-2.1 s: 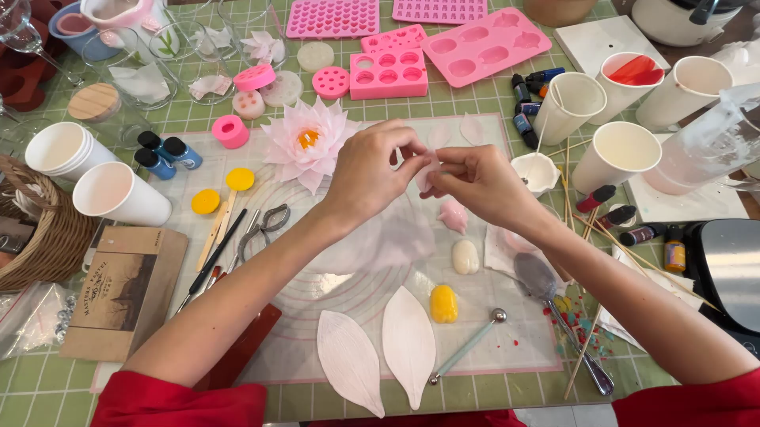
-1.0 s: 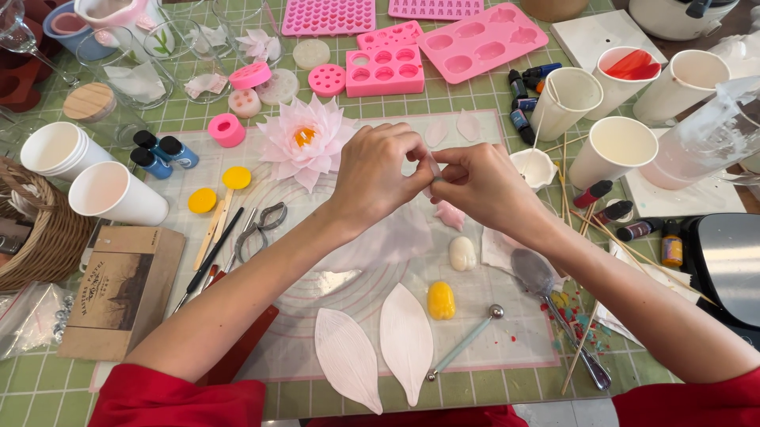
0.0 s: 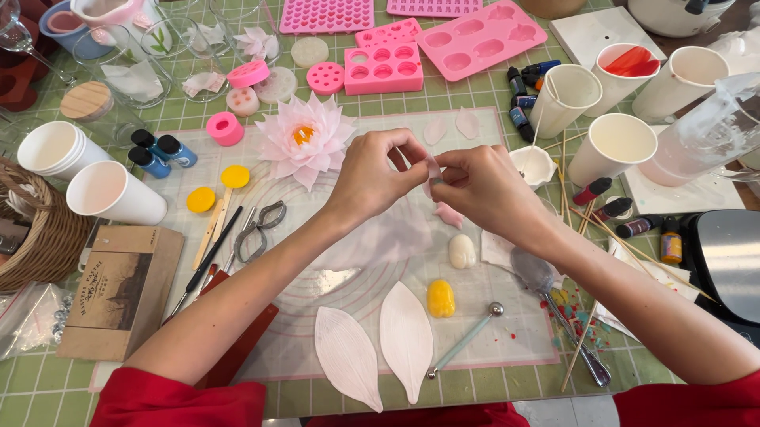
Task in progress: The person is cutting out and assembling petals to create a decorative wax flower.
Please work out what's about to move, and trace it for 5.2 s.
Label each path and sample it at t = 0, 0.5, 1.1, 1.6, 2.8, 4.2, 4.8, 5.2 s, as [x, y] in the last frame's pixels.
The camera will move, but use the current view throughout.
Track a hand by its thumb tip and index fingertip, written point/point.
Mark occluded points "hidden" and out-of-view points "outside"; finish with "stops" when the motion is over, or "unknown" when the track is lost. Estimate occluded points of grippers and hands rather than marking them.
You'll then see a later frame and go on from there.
pale pink wax petal: [432, 172] [432, 173] [439, 170] [412, 182] hidden hidden hidden hidden
pale pink wax petal: hidden hidden [405, 133] [405, 133] [405, 133] [360, 115] [348, 124] [350, 127]
left hand: [434, 168]/[421, 166] [430, 167]/[423, 166] [359, 129]/[368, 141] [412, 166]/[410, 165] outside [341, 98]/[345, 102] [329, 97]/[332, 98] [336, 102]/[335, 106]
right hand: [438, 188]/[430, 170] [437, 187]/[431, 168] [447, 178]/[443, 161] [416, 193]/[406, 187] [419, 137]/[412, 121] [362, 141]/[353, 152] [356, 146]/[353, 163] [354, 140]/[358, 165]

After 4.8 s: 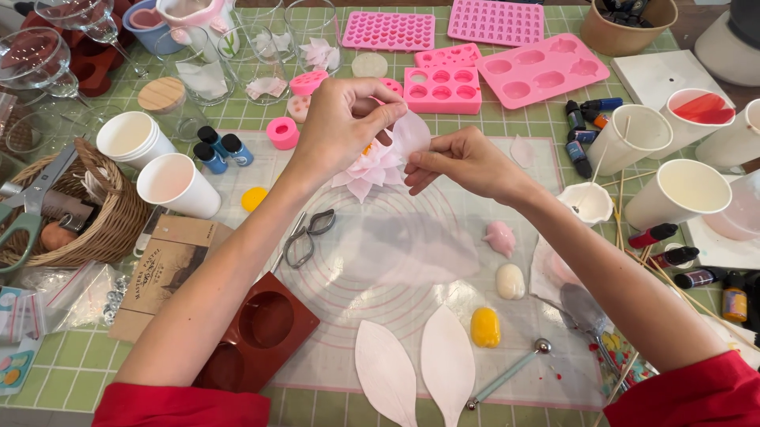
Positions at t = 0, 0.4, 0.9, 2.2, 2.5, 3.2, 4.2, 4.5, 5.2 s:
pale pink wax petal: [489, 148] [489, 148] [489, 148] [489, 148] [493, 149] [482, 154] [504, 170] [508, 169] [515, 165]
left hand: [401, 108]/[402, 109] [408, 114]/[405, 116] [402, 104]/[400, 107] outside [463, 86]/[464, 86] [472, 150]/[469, 147] [485, 166]/[489, 164] [490, 167]/[490, 166] [443, 145]/[457, 140]
right hand: [417, 156]/[410, 171] [416, 150]/[415, 174] [419, 147]/[409, 164] [504, 142]/[504, 134] [493, 166]/[497, 142] [487, 149]/[476, 144] [505, 161]/[507, 146] [508, 162]/[514, 150] [519, 156]/[523, 146]

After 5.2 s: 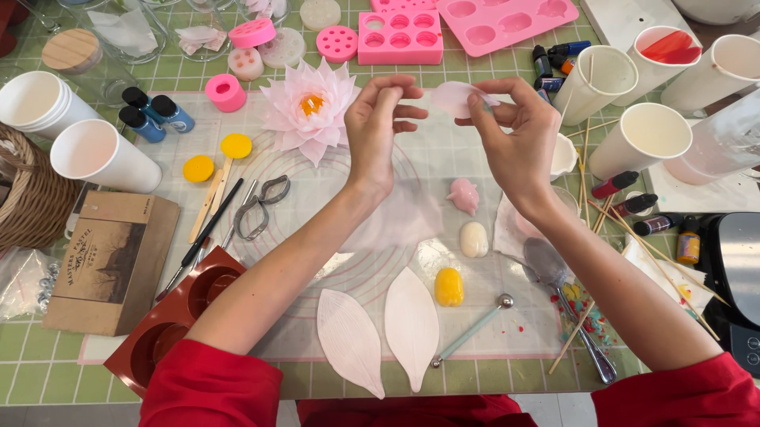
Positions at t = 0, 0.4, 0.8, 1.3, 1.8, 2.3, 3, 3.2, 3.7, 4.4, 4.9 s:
pale pink wax petal: [457, 98] [451, 101] [450, 102] [457, 101] [444, 116] [430, 119] [431, 117] [433, 116] [440, 125] [431, 132] [435, 139]
left hand: [396, 89]/[411, 84] [444, 108]/[450, 102] [443, 108]/[448, 104] [438, 98]/[446, 97] [432, 93]/[430, 87] [417, 108]/[415, 109] [425, 110]/[429, 106] [426, 109]/[431, 104] [378, 79]/[388, 80] [422, 123]/[427, 122] [431, 133]/[427, 134]
right hand: [473, 99]/[477, 89] [465, 102]/[472, 92] [463, 104]/[471, 95] [470, 102]/[473, 90] [459, 121]/[448, 100] [449, 119]/[436, 105] [444, 121]/[430, 104] [445, 121]/[432, 104] [457, 125]/[448, 108] [457, 113]/[441, 116] [453, 116]/[440, 122]

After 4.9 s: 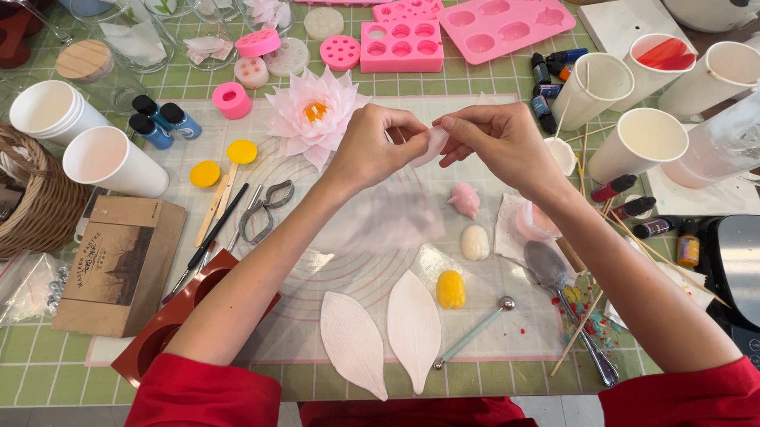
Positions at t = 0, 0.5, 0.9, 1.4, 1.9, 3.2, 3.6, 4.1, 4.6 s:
pale pink wax petal: [432, 144] [434, 148] [433, 149] [431, 143] outside hidden hidden hidden hidden
pale pink wax petal: hidden hidden hidden hidden hidden [454, 105] [385, 108] [386, 116] [359, 63]
left hand: [428, 138]/[425, 139] [432, 145]/[423, 152] [431, 143]/[423, 150] [430, 133]/[424, 134] outside outside [382, 67]/[362, 85] [382, 77]/[384, 80] [346, 6]/[344, 19]
right hand: [450, 121]/[438, 127] [448, 126]/[435, 132] [449, 125]/[436, 131] [451, 119]/[435, 120] [490, 119]/[490, 111] [462, 106]/[461, 96] [402, 113]/[394, 92] [423, 99]/[394, 93] [371, 70]/[361, 79]

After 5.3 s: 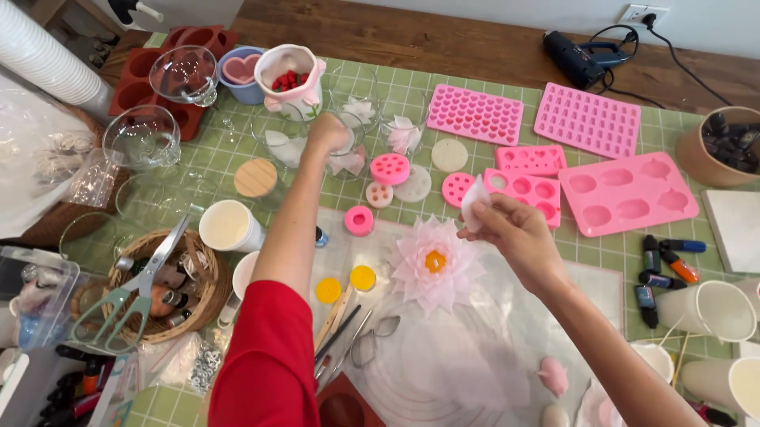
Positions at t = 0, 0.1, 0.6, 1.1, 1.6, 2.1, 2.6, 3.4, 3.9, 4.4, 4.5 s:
pale pink wax petal: [475, 204] [484, 187] [463, 136] [406, 126] [386, 115] [340, 129] [338, 137] hidden hidden hidden hidden
dark red silicone mold: [346, 407] [346, 407] [346, 407] [346, 407] [346, 407] [346, 407] [346, 407] [346, 407] [293, 388] [283, 409] outside
left hand: [344, 131]/[344, 131] [351, 132]/[351, 133] [358, 149]/[343, 140] [402, 115]/[398, 108] [380, 99]/[379, 107] [336, 119]/[330, 118] [319, 108]/[306, 91] [351, 378]/[370, 352] outside/[297, 411] outside outside
right hand: [481, 207]/[468, 213] [494, 190]/[476, 191] [492, 130]/[459, 136] [429, 122]/[407, 130] [408, 116]/[390, 117] [440, 169]/[431, 176] [442, 186]/[432, 174] [505, 358]/[470, 324] outside outside outside

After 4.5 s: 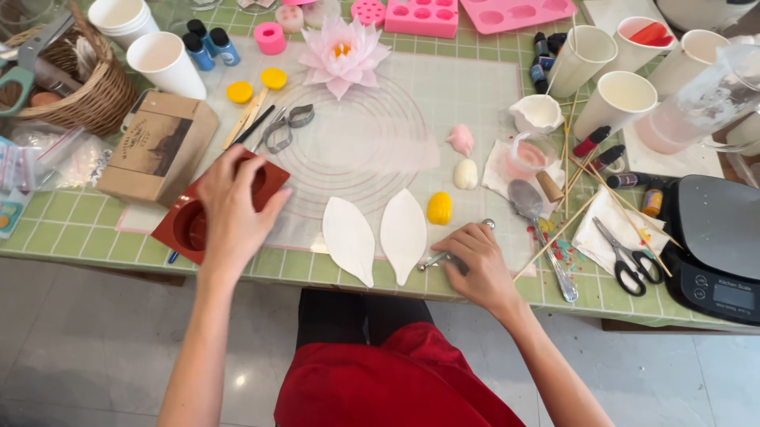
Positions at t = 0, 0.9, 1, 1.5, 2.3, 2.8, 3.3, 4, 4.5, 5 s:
metal petal cutter: [302, 115] [302, 115] [302, 115] [354, 117] [353, 124] [353, 127] [355, 131] [359, 127] [355, 121] [372, 114]
larger metal petal cutter: [278, 136] [289, 123] [287, 116] hidden hidden [310, 110] stops
left hand: [291, 197]/[257, 154] [296, 144]/[280, 123] [299, 135]/[284, 112] [353, 132]/[355, 105] [354, 138]/[355, 112] [352, 142]/[354, 116] [346, 144]/[353, 120] [357, 138]/[350, 122] [355, 132]/[358, 113] [375, 124]/[376, 101]
right hand: [449, 264]/[439, 248] [465, 231]/[456, 229] [465, 226]/[456, 226] [454, 225]/[447, 225] [418, 175]/[406, 176] [409, 168]/[400, 169] [409, 165]/[399, 165] [387, 192]/[375, 185] [382, 199]/[376, 195] [380, 198]/[376, 196]

